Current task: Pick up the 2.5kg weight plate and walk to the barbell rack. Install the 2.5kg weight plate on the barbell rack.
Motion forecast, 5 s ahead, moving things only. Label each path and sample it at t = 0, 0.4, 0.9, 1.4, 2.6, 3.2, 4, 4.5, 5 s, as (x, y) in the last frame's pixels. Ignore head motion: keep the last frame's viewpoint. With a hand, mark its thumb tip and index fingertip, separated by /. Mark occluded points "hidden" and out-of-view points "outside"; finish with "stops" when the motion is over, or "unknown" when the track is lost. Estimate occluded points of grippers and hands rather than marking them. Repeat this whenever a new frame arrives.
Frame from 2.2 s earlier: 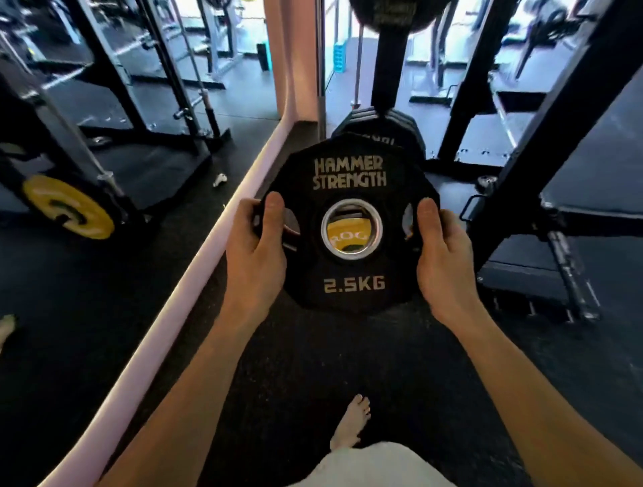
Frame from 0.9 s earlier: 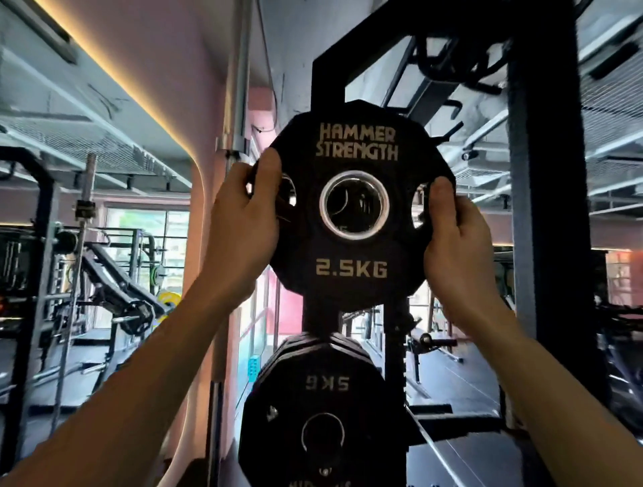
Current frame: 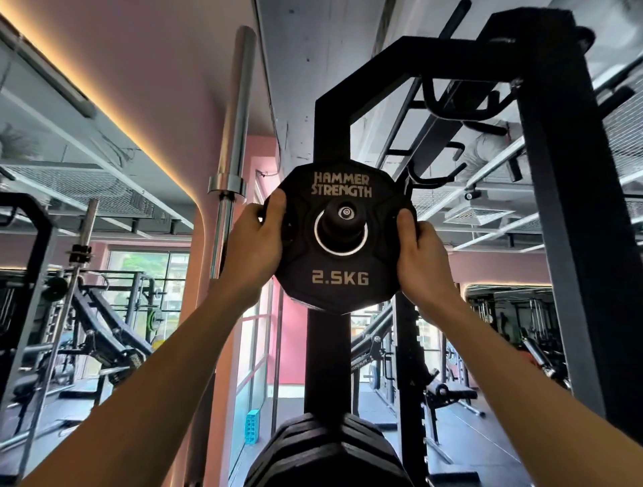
left hand: (278, 186)/(285, 211) (281, 198)/(285, 218) (287, 256)/(276, 261) outside unknown
right hand: (405, 206)/(394, 229) (399, 217)/(387, 239) (399, 271)/(400, 290) outside unknown

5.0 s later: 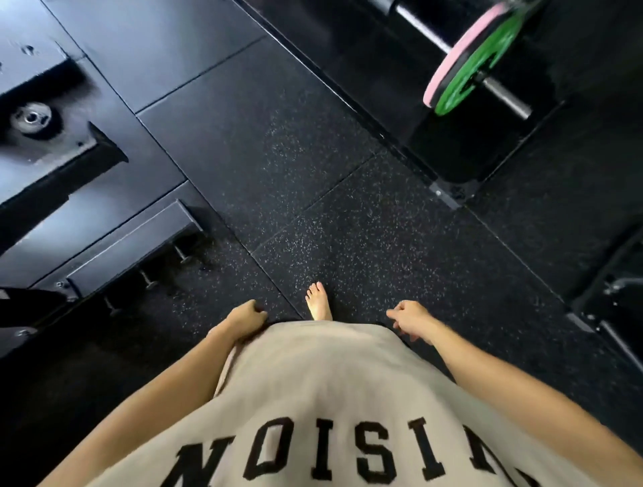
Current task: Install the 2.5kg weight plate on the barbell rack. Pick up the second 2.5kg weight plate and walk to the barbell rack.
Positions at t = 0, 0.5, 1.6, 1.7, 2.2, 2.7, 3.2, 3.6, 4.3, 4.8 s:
black 2.5kg weight plate: (32, 117) (32, 117) (32, 117) (32, 117) (32, 117) (32, 117) (32, 117) (35, 119) outside outside
left hand: (266, 312)/(260, 312) (237, 178)/(236, 187) (51, 51)/(57, 61) (29, 45)/(35, 53) outside outside (37, 118)/(41, 130) (48, 122)/(47, 134) outside outside
right hand: (388, 311)/(393, 318) (340, 140)/(345, 145) outside outside outside outside (7, 100)/(14, 100) (19, 108)/(16, 110) outside outside

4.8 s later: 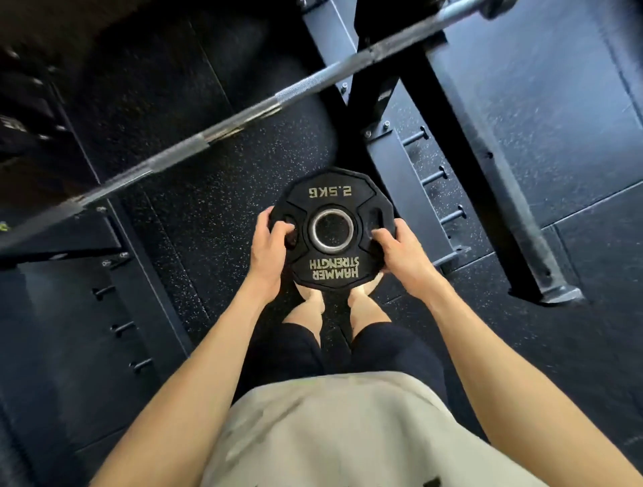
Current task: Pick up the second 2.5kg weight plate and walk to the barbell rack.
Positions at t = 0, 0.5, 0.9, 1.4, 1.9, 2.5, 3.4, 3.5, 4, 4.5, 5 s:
black 2.5kg weight plate: (332, 229) (228, 293) outside outside outside outside outside outside outside outside outside
left hand: (287, 225)/(286, 209) (82, 319)/(128, 289) outside outside outside outside outside outside outside outside outside
right hand: (374, 229)/(375, 229) (313, 213)/(319, 244) outside outside outside outside outside outside outside outside outside

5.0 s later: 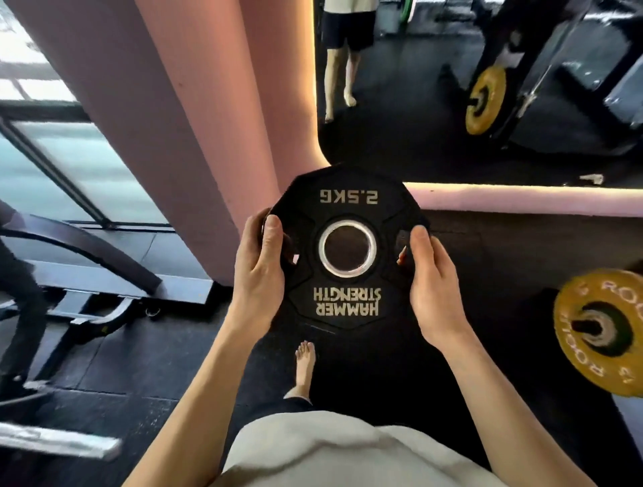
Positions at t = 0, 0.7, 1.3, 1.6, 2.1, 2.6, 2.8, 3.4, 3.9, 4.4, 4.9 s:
black 2.5kg weight plate: (348, 248) (486, 115) outside outside outside hidden hidden hidden hidden hidden hidden
left hand: (272, 216)/(289, 220) (465, 81)/(476, 92) outside outside outside unknown
right hand: (417, 230)/(397, 256) (557, 141)/(530, 159) outside outside unknown

